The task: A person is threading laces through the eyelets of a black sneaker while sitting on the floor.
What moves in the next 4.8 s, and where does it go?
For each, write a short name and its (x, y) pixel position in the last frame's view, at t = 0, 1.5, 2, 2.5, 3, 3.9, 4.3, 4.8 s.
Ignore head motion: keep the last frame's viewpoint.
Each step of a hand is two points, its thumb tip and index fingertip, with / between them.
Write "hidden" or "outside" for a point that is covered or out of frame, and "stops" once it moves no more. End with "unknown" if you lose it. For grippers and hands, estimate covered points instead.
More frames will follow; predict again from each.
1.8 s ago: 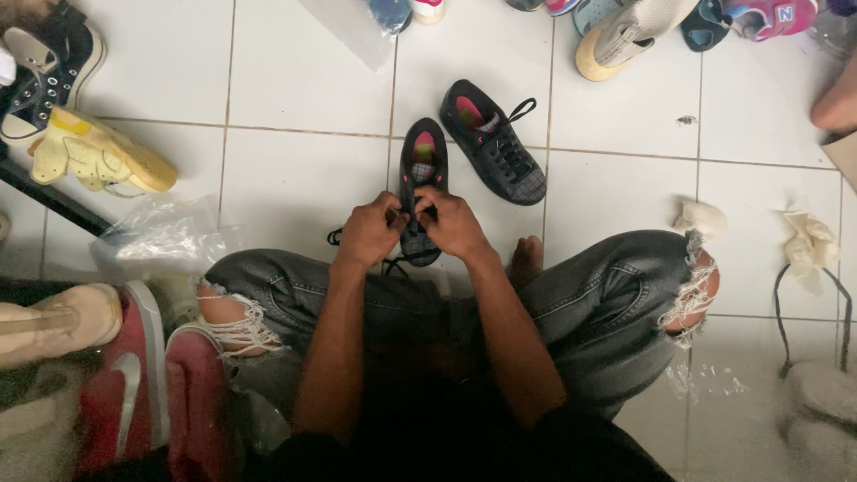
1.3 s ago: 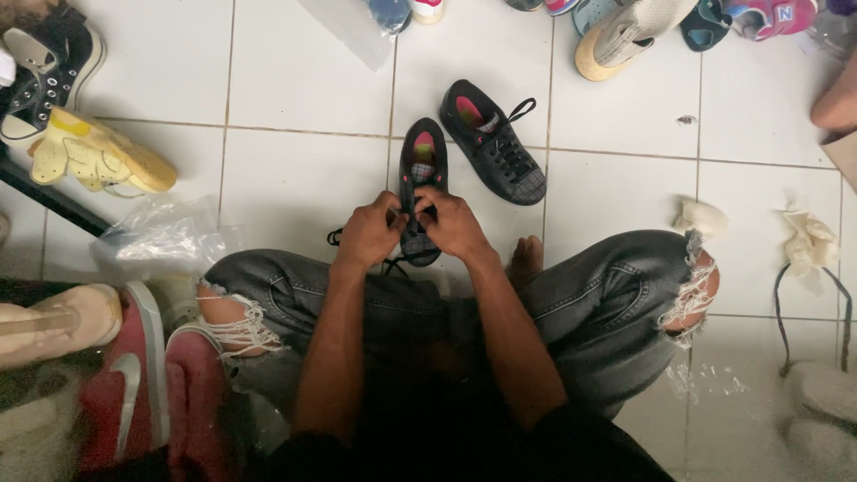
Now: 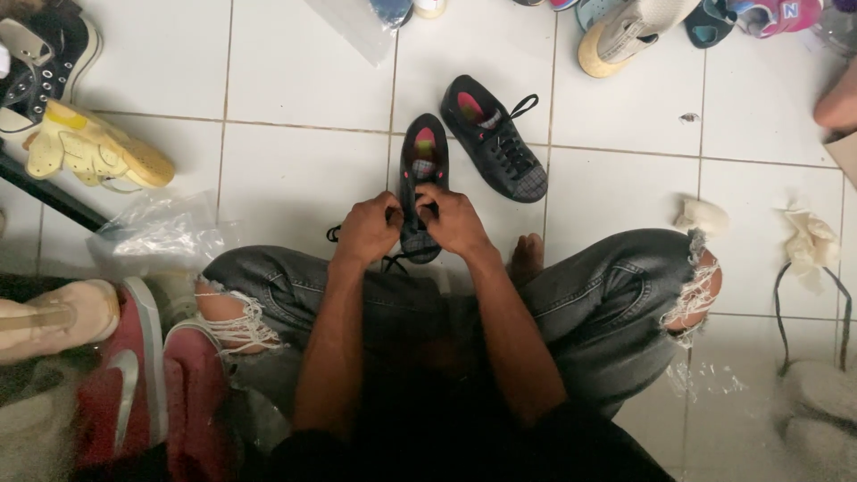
right hand: (417, 207)/(412, 186) (437, 216)/(437, 212) (439, 215)/(436, 212) (435, 216)/(435, 211) (435, 213)/(434, 204) (432, 213)/(432, 208) stops

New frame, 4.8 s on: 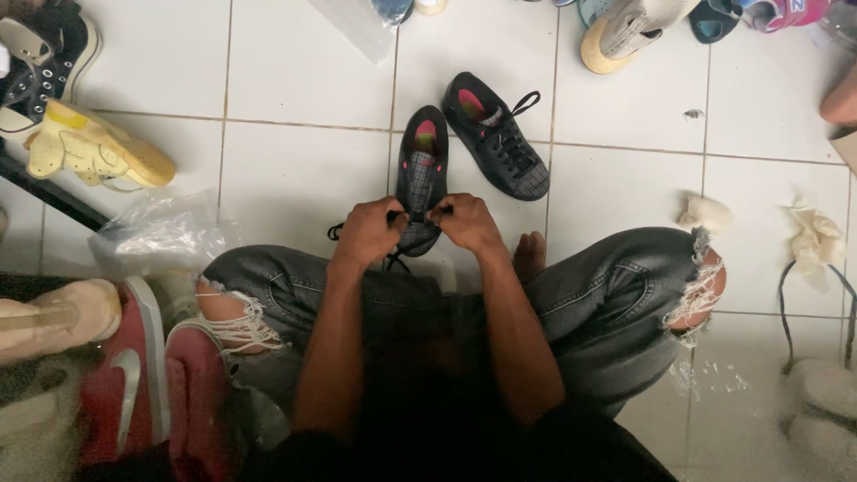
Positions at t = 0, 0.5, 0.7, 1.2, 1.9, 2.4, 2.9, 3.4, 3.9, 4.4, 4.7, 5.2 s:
black shoelace: (412, 220) (414, 217) (393, 213) (409, 215) (408, 212) (416, 202) (415, 199) (391, 194) (415, 212) (418, 195) (426, 193) (421, 200)
left hand: (397, 221)/(404, 210) (406, 213)/(404, 213) (370, 187)/(367, 188) (425, 218)/(422, 211) (400, 186)/(400, 199) (403, 189)/(404, 202) (407, 190)/(411, 199) (339, 166)/(350, 160) (413, 194)/(419, 194) (365, 170)/(375, 166) (375, 171)/(387, 172) (422, 208)/(433, 198)
right hand: (429, 215)/(436, 210) (428, 215)/(429, 215) (426, 210)/(433, 207) (431, 209)/(427, 204) (420, 216)/(416, 210) (440, 196)/(435, 204) (433, 199)/(428, 204) (443, 208)/(444, 208) (425, 214)/(415, 194) (463, 208)/(474, 216) (485, 203)/(496, 203) (421, 197)/(418, 185)

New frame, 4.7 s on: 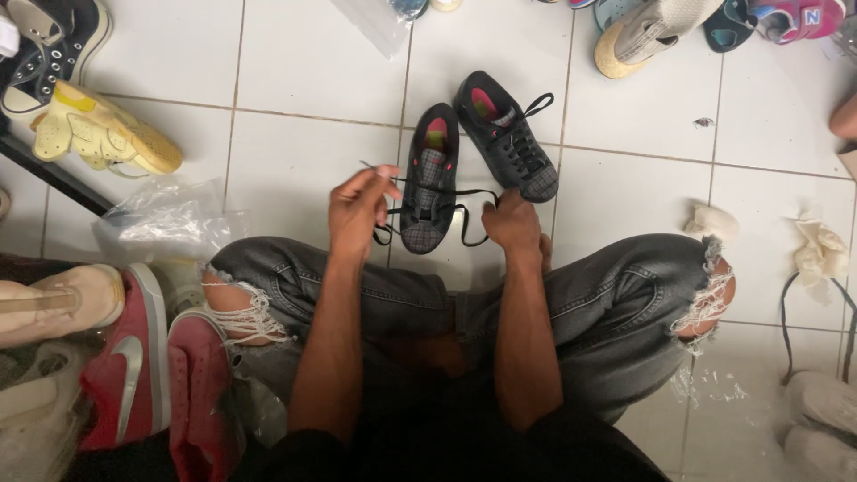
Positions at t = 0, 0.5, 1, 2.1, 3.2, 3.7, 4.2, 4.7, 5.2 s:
black shoelace: (433, 193) (428, 200) (421, 209) (416, 208) (413, 207) (403, 207) (414, 209) stops
left hand: (384, 169)/(396, 171) (430, 208)/(440, 199) (390, 189)/(394, 183) (399, 198)/(403, 194) (388, 191)/(390, 187) (359, 175)/(366, 168) (400, 196)/(397, 196) (380, 176)/(388, 183) (406, 200)/(397, 197)
right hand: (491, 205)/(501, 205) (429, 197)/(426, 185) (434, 199)/(427, 194) (423, 198)/(412, 191) (426, 199)/(420, 203) (430, 202)/(423, 209) (427, 200)/(422, 207) (429, 203)/(428, 215) (428, 197)/(427, 208)

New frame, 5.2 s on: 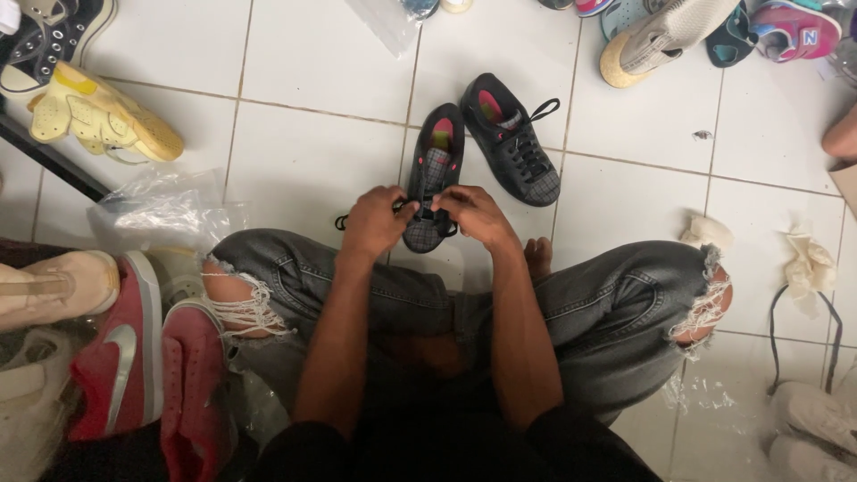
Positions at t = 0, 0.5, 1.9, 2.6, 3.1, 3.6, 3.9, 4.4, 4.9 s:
black shoelace: (422, 208) (424, 206) (427, 202) (437, 199) (430, 205) (427, 205) (425, 205) (407, 209) (398, 210)
left hand: (414, 201)/(404, 198) (401, 190)/(405, 199) (396, 187)/(403, 200) (412, 183)/(401, 192) (411, 202)/(407, 203) (412, 201)/(410, 204) (412, 196)/(408, 198) (392, 182)/(401, 192) (378, 175)/(377, 182)
right hand: (437, 199)/(435, 210) (439, 190)/(446, 209) (463, 191)/(471, 187) (451, 199)/(454, 192) (456, 205)/(456, 225) (440, 206)/(441, 202) (441, 198)/(437, 205) (442, 194)/(438, 200) (445, 195)/(438, 193)

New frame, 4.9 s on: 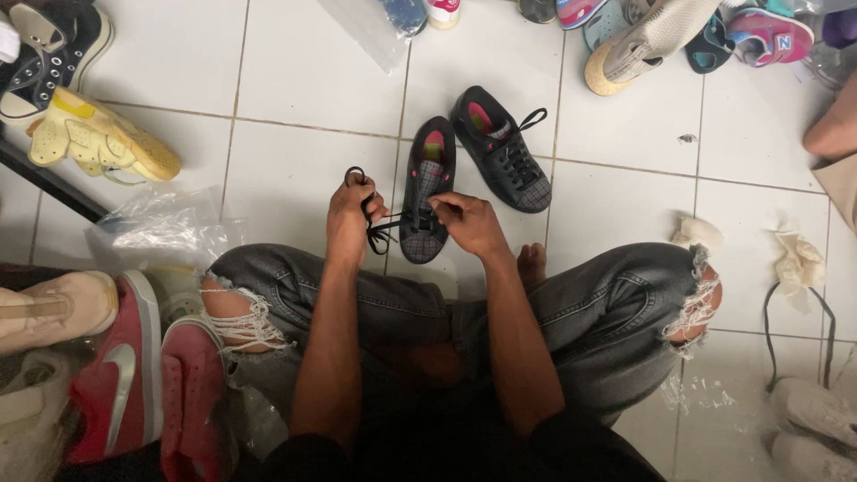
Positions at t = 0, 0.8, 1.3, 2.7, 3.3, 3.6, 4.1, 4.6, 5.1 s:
black shoelace: (391, 221) (412, 217) (399, 219) (429, 210) (436, 217) (439, 218) (435, 218) (439, 215) (442, 204)
left hand: (370, 187)/(369, 194) (401, 215)/(398, 212) (384, 199)/(384, 180) (412, 219)/(415, 216) (406, 219)/(412, 225) (432, 218)/(431, 197) (400, 213)/(399, 222) (433, 219)/(433, 209) (405, 232)/(396, 247)
right hand: (436, 205)/(430, 203) (438, 202)/(432, 198) (434, 204)/(430, 200) (463, 188)/(457, 181) (471, 180)/(468, 176) (426, 211)/(425, 202) (456, 185)/(452, 178) (427, 206)/(423, 203) (487, 163)/(476, 163)

